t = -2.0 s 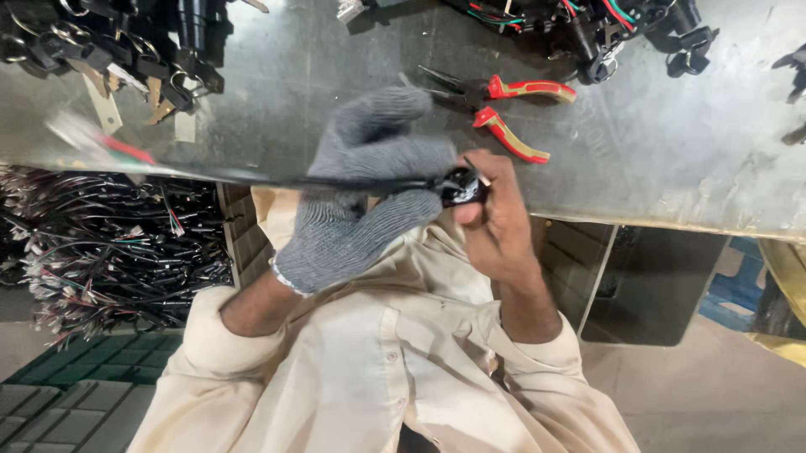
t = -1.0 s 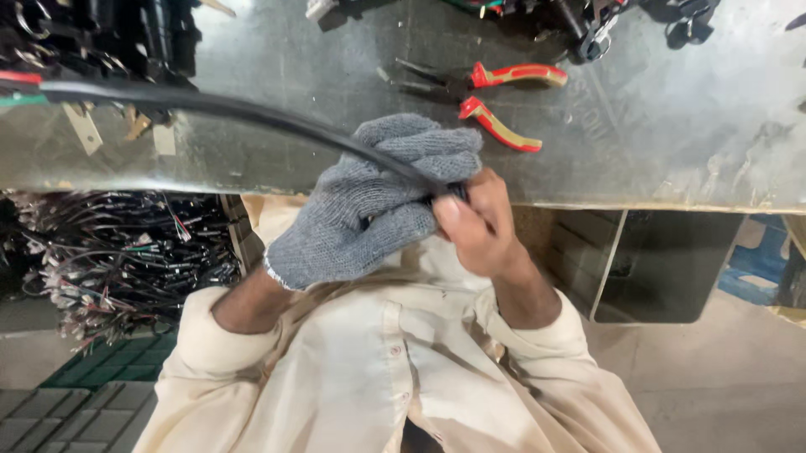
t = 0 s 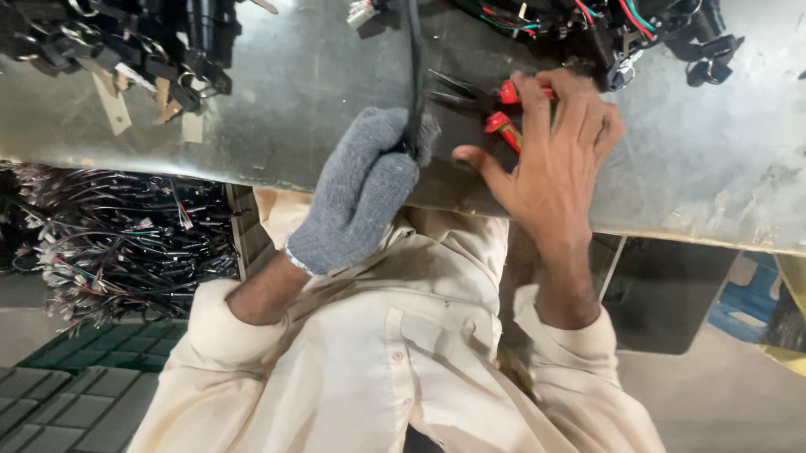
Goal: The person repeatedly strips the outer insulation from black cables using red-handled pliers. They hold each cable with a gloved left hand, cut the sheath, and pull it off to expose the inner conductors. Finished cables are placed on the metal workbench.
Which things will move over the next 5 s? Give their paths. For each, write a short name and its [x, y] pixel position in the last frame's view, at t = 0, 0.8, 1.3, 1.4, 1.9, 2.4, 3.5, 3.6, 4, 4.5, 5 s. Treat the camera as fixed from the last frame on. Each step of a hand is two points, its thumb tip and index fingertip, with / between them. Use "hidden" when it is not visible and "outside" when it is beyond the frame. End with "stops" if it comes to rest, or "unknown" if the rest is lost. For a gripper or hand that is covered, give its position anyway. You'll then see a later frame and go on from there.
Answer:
red and yellow pliers: [501, 107] [489, 183] [483, 193] [485, 194] [485, 197] [475, 199] [494, 118] stops
black cable with key switch: [416, 69] [544, 121] [495, 104] [498, 102] [527, 112] [543, 121] hidden hidden hidden hidden hidden
black cable with key switch: hidden hidden hidden hidden hidden hidden hidden hidden [606, 165] [505, 251] [415, 246]
left hand: [402, 168]/[408, 129] [454, 270]/[462, 168] [461, 233]/[433, 140] [463, 235]/[434, 140] [423, 205]/[442, 146] [450, 203]/[452, 121] [228, 65]/outside [364, 132]/[340, 54] [525, 233]/[540, 190] [428, 176]/[446, 130] [423, 197]/[437, 187]
right hand: [458, 157]/[523, 94] [451, 148]/[487, 157] [449, 202]/[475, 162] [452, 202]/[477, 161] [466, 195]/[488, 182] [455, 198]/[477, 180] unknown

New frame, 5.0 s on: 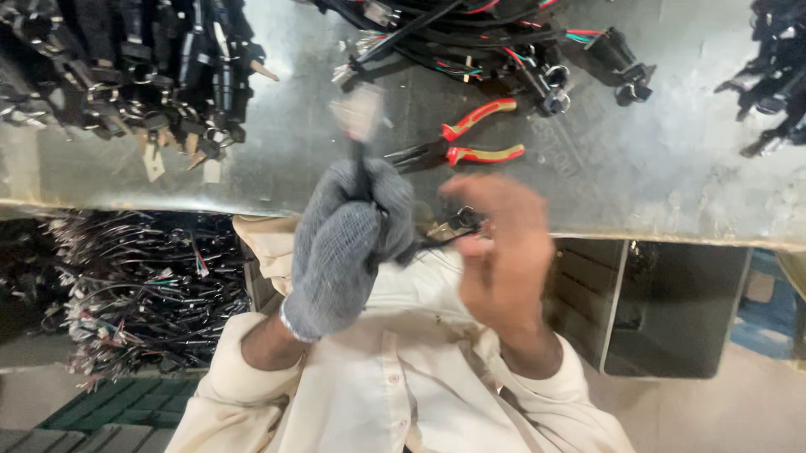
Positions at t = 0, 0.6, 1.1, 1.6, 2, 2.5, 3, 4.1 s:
black cable with key switch: [393, 249] [569, 324] [576, 310] [365, 197] [327, 218] [329, 185] [328, 214] [290, 197]
left hand: [399, 211]/[409, 202] [541, 349]/[549, 346] [496, 317]/[495, 296] [457, 209]/[455, 180] [457, 240]/[446, 206] [440, 229]/[433, 188] [439, 224]/[438, 194] [420, 242]/[434, 190]
right hand: [432, 253]/[446, 216] [647, 345]/[570, 325] outside/[756, 282] [465, 231]/[459, 207] [466, 225]/[465, 194] [446, 227]/[452, 191] [442, 225]/[447, 190] [412, 230]/[406, 207]

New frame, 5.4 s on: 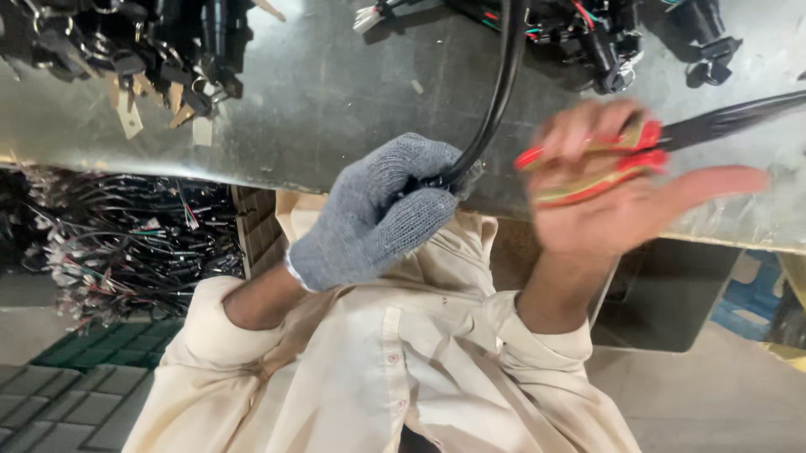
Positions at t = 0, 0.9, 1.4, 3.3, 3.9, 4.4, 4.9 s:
red and yellow pliers: [642, 146] [480, 182] [493, 203] [498, 122] stops
black cable with key switch: [502, 91] [500, 105] [536, 126] hidden hidden hidden hidden
black cable with key switch: hidden hidden hidden [661, 23] [541, 231] [444, 118] [570, 291]
left hand: [442, 197]/[455, 172] [456, 233]/[436, 142] [439, 212]/[448, 151] [454, 150]/[447, 43] [442, 221]/[461, 196] [486, 185]/[521, 142] [543, 313]/[532, 260]
right hand: [706, 190]/[600, 156] [462, 191]/[474, 153] [474, 197]/[503, 187] outside [545, 258]/[519, 229] [540, 182]/[529, 162] outside/[785, 384]

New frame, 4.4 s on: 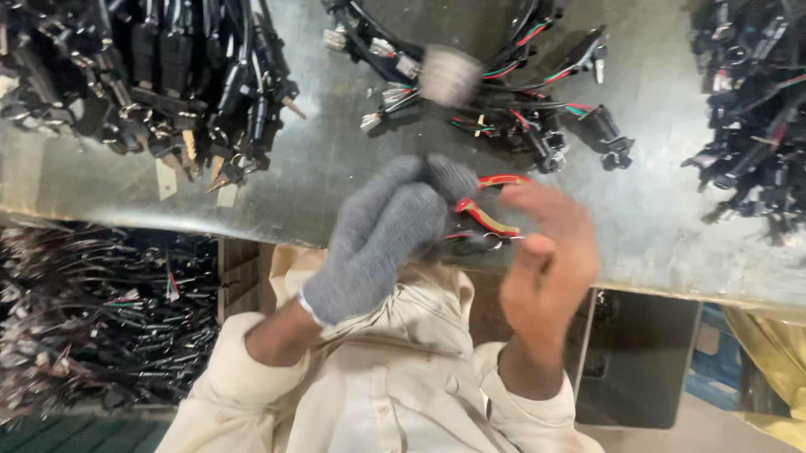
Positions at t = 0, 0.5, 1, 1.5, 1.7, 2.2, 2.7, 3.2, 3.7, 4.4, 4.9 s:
red and yellow pliers: [471, 195] [471, 195] [471, 195] [471, 195] [471, 195] [471, 195] [471, 195] [471, 195] [471, 195] [494, 256] [467, 243]
black cable with key switch: [432, 189] [535, 316] [476, 183] [332, 224] [309, 216] [344, 184] [319, 215] [311, 262] [437, 150] [519, 205] [508, 206]
left hand: [465, 234]/[487, 206] [517, 338]/[504, 295] [429, 249]/[448, 260] [425, 263]/[405, 208] [442, 275]/[413, 199] [434, 260]/[408, 189] [439, 279]/[450, 227] [435, 304]/[449, 278] [426, 231]/[428, 184] [428, 269]/[441, 239] [439, 278]/[446, 206]
right hand: [503, 233]/[494, 220] [750, 362]/[694, 371] [563, 211]/[483, 172] [447, 266]/[447, 226] [449, 259]/[441, 228] [441, 262]/[445, 231] [443, 270]/[424, 251] [437, 306]/[402, 261] [451, 251]/[459, 209] [468, 252]/[465, 227] [430, 236]/[459, 232]

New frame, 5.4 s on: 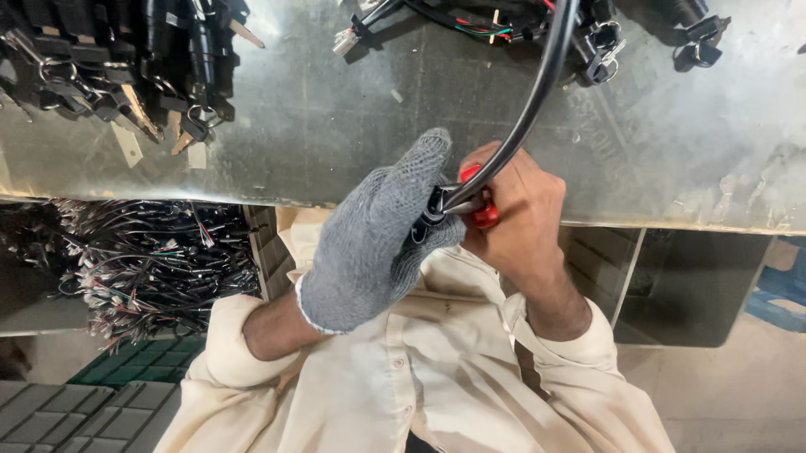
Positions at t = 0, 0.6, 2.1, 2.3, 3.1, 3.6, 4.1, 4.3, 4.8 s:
red and yellow pliers: [479, 199] [457, 213] [478, 133] stops
black cable with key switch: hidden hidden hidden [618, 21] [393, 178] [527, 263] [602, 228] [474, 108] [305, 189]
left hand: [458, 232]/[437, 143] [417, 214]/[418, 152] [378, 136]/[344, 59] [491, 151]/[459, 28] [324, 150]/[381, 96] [562, 300]/[562, 244] [496, 268]/[500, 254] [436, 173]/[486, 142] [415, 201]/[407, 169]
right hand: [447, 194]/[471, 172] [437, 210]/[463, 192] unknown

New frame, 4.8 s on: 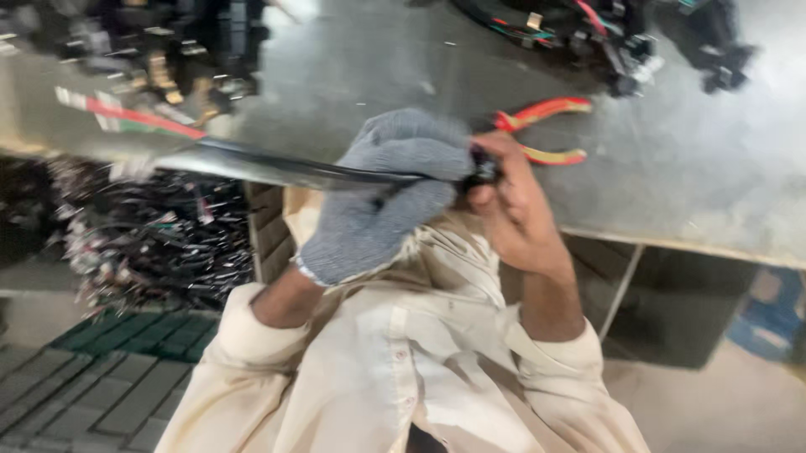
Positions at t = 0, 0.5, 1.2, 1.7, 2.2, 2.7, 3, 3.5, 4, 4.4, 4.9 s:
black cable with key switch: [334, 171] [337, 171] [325, 135] [347, 154] [469, 95] [458, 96] [545, 121] [535, 131] [543, 132] [550, 141] [554, 146]
left hand: [441, 194]/[438, 160] [467, 202]/[445, 140] [477, 213]/[457, 144] [459, 251]/[485, 203] [467, 179]/[483, 144] [429, 184]/[445, 150] [451, 240]/[464, 143] [428, 207]/[431, 154] [434, 210]/[443, 161] [433, 212]/[439, 153] [437, 204]/[442, 147]
right hand: [464, 182]/[462, 139] [475, 193]/[481, 151] [475, 200]/[465, 175] [465, 243]/[436, 203] [485, 199]/[471, 166] [477, 166]/[502, 101] [483, 212]/[482, 187] [458, 187]/[459, 174] [456, 186]/[461, 180] [468, 174]/[479, 168] [463, 178]/[477, 167]

